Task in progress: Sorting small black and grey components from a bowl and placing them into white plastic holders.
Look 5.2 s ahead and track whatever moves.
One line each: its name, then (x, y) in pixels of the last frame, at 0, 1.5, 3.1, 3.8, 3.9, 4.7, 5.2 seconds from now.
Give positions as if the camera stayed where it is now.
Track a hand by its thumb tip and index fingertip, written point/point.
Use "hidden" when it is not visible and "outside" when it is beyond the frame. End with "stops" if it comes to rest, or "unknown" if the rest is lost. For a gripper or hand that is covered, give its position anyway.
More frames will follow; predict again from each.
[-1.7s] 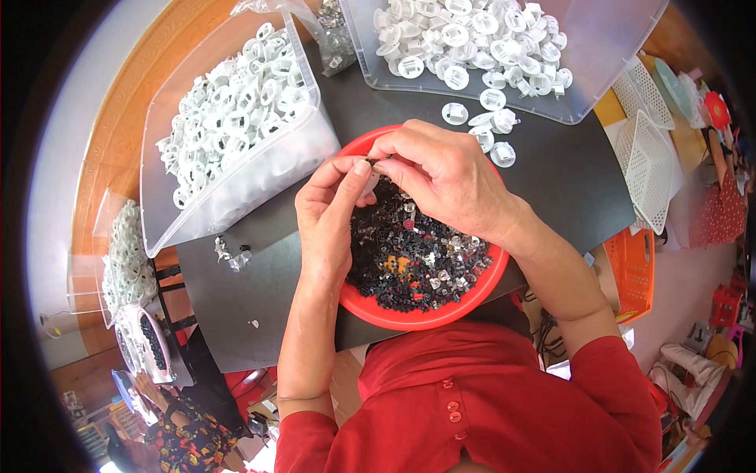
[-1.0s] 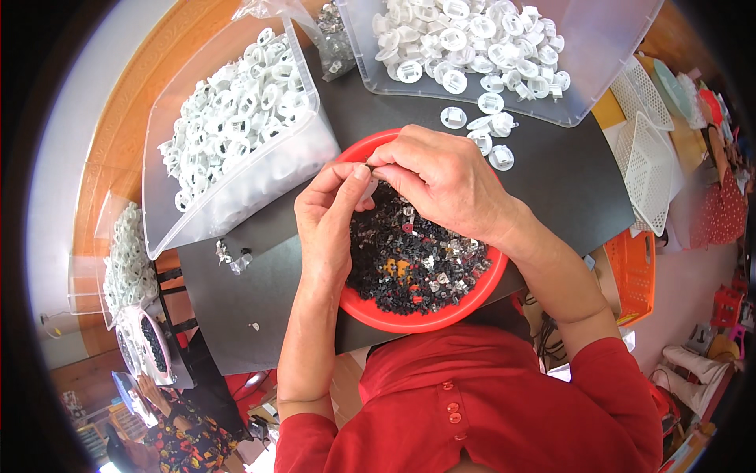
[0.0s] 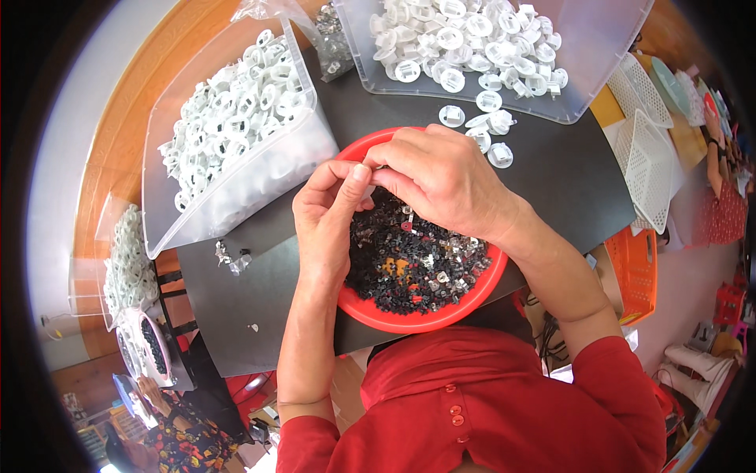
right hand: (383, 174)/(384, 164) (384, 159)/(382, 153) (386, 165)/(399, 160) stops

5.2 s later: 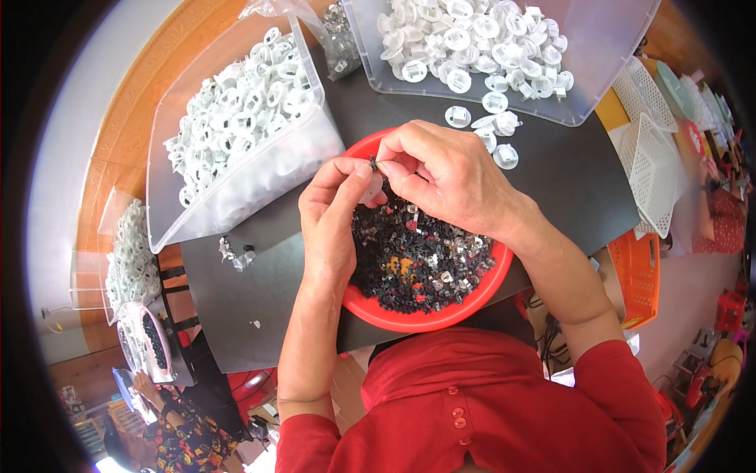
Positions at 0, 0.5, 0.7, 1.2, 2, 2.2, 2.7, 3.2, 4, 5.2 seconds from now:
left hand: (363, 167)/(373, 170) (358, 162)/(368, 166) (358, 164)/(368, 168) (363, 167)/(372, 170) (371, 170)/(373, 170) (374, 172)/(376, 171) (372, 165)/(378, 163) (378, 170)/(381, 170) (371, 170)/(375, 172) (374, 173)/(375, 175)
right hand: (393, 167)/(401, 160) (394, 158)/(396, 147) (390, 167)/(391, 154) (389, 164)/(381, 153) (390, 163)/(382, 157) (391, 162)/(385, 159) stops

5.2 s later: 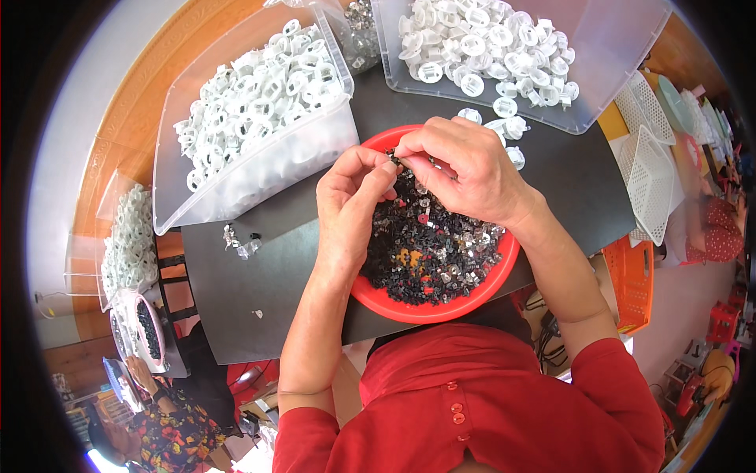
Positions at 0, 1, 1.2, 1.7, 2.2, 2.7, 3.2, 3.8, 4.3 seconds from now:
left hand: (391, 167)/(392, 169) (370, 149)/(390, 141) (365, 148)/(385, 139) (367, 146)/(392, 141) (364, 145)/(392, 143) (368, 147)/(392, 144) (372, 146)/(394, 144) (373, 148)/(398, 141) unknown

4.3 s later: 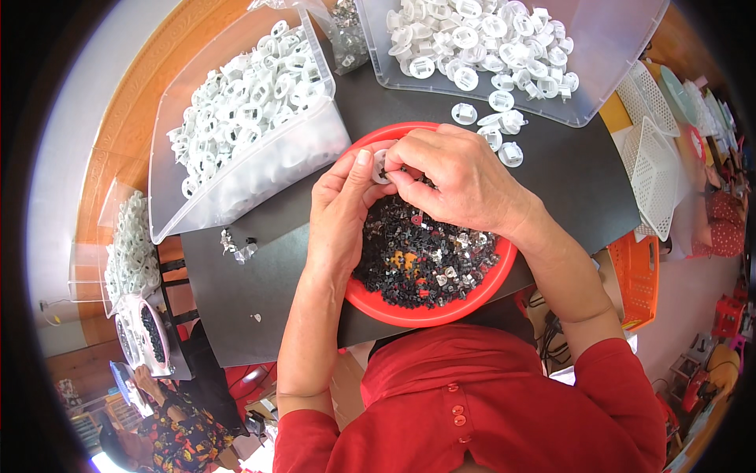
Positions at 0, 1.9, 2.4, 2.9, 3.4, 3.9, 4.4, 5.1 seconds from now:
small black component with metal clip: (384, 173) (379, 166) (379, 162) (381, 172) (369, 161) (372, 160) stops
right hand: (398, 176)/(405, 166) (393, 177)/(406, 170) (393, 172)/(395, 158) (396, 177)/(403, 168) (405, 133)/(407, 131) (402, 133)/(399, 132) (392, 153)/(394, 146) (395, 159)/(398, 149)

